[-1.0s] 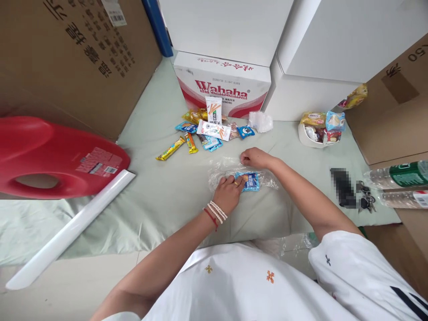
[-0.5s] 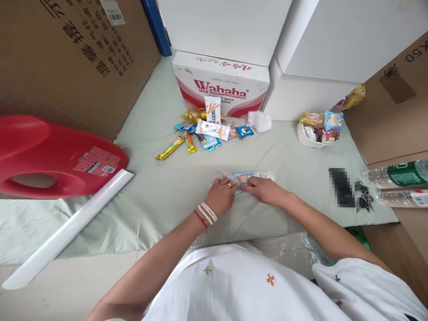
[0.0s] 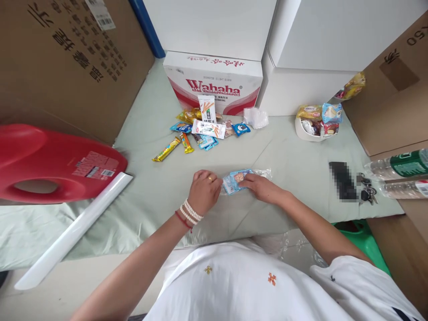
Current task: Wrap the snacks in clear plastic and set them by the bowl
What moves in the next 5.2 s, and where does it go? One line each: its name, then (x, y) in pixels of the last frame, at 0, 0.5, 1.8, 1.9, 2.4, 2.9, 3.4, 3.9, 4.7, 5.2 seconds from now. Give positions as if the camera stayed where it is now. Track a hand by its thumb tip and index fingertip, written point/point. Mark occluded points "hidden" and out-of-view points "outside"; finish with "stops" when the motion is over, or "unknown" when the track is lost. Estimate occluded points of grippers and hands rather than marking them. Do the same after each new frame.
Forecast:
blue snack packet: (239, 180) (239, 182) (230, 175) (229, 175) (238, 176) (261, 145) (276, 124) stops
clear plastic sheet: (242, 180) (240, 183) (230, 175) (229, 175) (238, 176) (261, 145) (276, 124) stops
clear plastic sheet: hidden hidden hidden hidden hidden hidden hidden (254, 114) (228, 188) (230, 204)
left hand: (223, 183)/(226, 183) (215, 191)/(211, 184) (232, 180)/(228, 168) (231, 180)/(224, 171) (235, 184)/(238, 179) (205, 197)/(207, 195) (187, 220)/(189, 215) (183, 220)/(186, 217) (220, 191)/(218, 193) (222, 196)/(223, 194)
right hand: (249, 187)/(238, 190) (252, 190)/(238, 190) (236, 173)/(234, 175) (234, 176)/(230, 177) (237, 189)/(238, 180) unknown

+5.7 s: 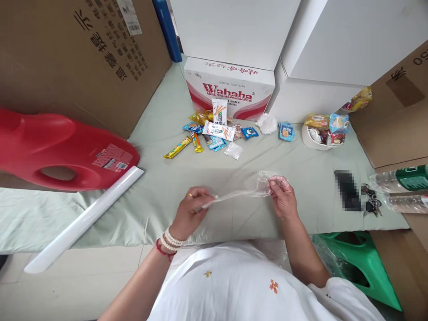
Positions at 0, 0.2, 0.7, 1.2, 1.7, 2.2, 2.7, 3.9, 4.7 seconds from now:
clear plastic sheet: (246, 190) (254, 207) (255, 199) (254, 191) (244, 197) (239, 195) (247, 195) (242, 186) (236, 179)
left hand: (213, 205)/(217, 202) (216, 222)/(223, 220) (243, 192)/(239, 195) (236, 195)/(241, 193) (230, 192)/(229, 196) (219, 196)/(216, 185) (239, 193)/(243, 194) (214, 178)/(214, 183) unknown
right hand: (271, 181)/(271, 181) (277, 188)/(275, 188) (269, 184)/(267, 183) (266, 176)/(267, 176) (264, 187)/(256, 177) (253, 192)/(254, 192) (261, 197)/(253, 186) (268, 181)/(266, 185) (260, 173)/(265, 177)

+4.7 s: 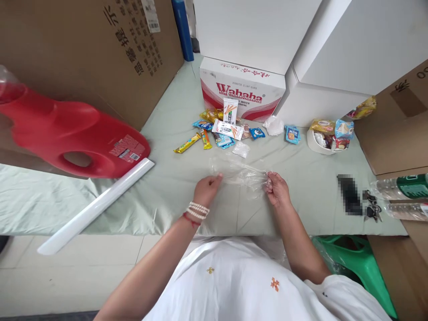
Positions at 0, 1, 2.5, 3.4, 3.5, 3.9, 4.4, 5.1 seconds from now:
clear plastic sheet: (243, 177) (245, 178) (247, 187) (240, 188) (239, 189) (239, 194) stops
right hand: (267, 173)/(271, 176) (274, 166)/(275, 169) (222, 223)/(214, 218) (235, 199)/(228, 191) (244, 186)/(244, 174) (262, 165)/(257, 163) (232, 133)/(234, 131) (226, 129)/(226, 126)

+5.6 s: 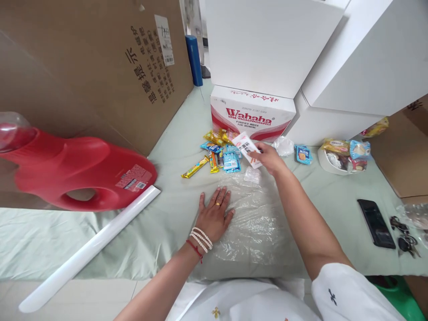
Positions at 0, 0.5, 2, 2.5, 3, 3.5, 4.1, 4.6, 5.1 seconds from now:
clear plastic sheet: (247, 221) (247, 221) (247, 226) (252, 207) (252, 201) (254, 204) (246, 212) (250, 216) (259, 214)
white snack packets: (247, 149) (244, 211) (255, 214) (255, 214) (255, 214) (258, 213) (250, 213) (253, 217) (255, 213)
left hand: (232, 210)/(231, 192) (231, 211)/(231, 192) (216, 229)/(227, 215) (217, 216)/(217, 217) (207, 200)/(214, 193) (249, 215)/(256, 208) (215, 196)/(217, 195) (231, 207)/(226, 207) (252, 225)/(257, 210)
right hand: (248, 153)/(250, 152) (249, 221)/(248, 208) (267, 254)/(262, 226) (282, 228)/(279, 230) (280, 194)/(279, 191) (264, 191)/(261, 191) (260, 227)/(255, 227) (262, 240)/(254, 230) (279, 219)/(282, 210)

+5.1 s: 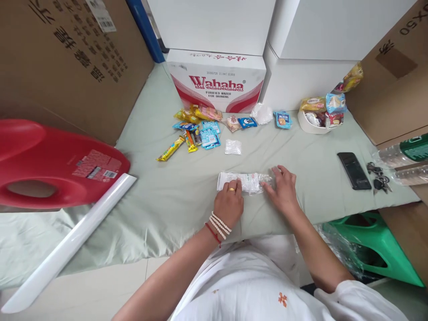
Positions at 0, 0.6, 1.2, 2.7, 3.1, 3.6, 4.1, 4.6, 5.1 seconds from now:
clear plastic sheet: (243, 183) (229, 178) (232, 178) (292, 113) (289, 116) (292, 120) stops
clear plastic sheet: (233, 147) (233, 147) (233, 147) (233, 147) (233, 147) (232, 148) (239, 194) (242, 206) (240, 211)
white snack packets: (238, 182) (229, 178) (232, 178) (292, 113) (289, 116) (292, 120) stops
left hand: (238, 194)/(241, 180) (237, 194)/(245, 183) (221, 193)/(219, 182) (202, 213)/(207, 209) (201, 214)/(207, 209) (200, 216)/(205, 212) (238, 203)/(235, 201) (240, 215)/(238, 216) (237, 213)/(233, 219)
right hand: (263, 183)/(266, 175) (239, 174)/(237, 177) (237, 186)/(232, 182) (294, 110)/(297, 111) (294, 118)/(293, 118) (237, 149)/(237, 147) (238, 200)/(242, 204) (244, 211)/(251, 215) (247, 214)/(248, 211)

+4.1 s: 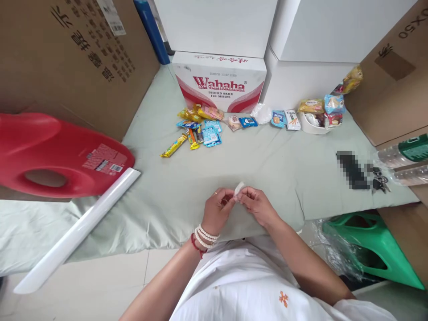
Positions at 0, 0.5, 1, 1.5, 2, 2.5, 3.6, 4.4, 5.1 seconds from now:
clear plastic sheet: (239, 189) (241, 200) (239, 205) (241, 201) (238, 196) (248, 193) (243, 205) (244, 200) (236, 187)
left hand: (237, 197)/(235, 196) (239, 209)/(237, 210) (236, 207)/(232, 213) (225, 207)/(218, 226) (232, 200)/(229, 203) (228, 202)/(223, 204) (232, 195)/(229, 197) (229, 192)/(225, 198) (207, 177)/(213, 181)
right hand: (237, 194)/(241, 199) (243, 204)/(249, 209) (246, 208)/(247, 206) (254, 195)/(256, 199) (247, 204)/(249, 205) (254, 187)/(257, 192) (241, 197)/(242, 202) (259, 193)/(258, 194) (266, 173)/(270, 178)

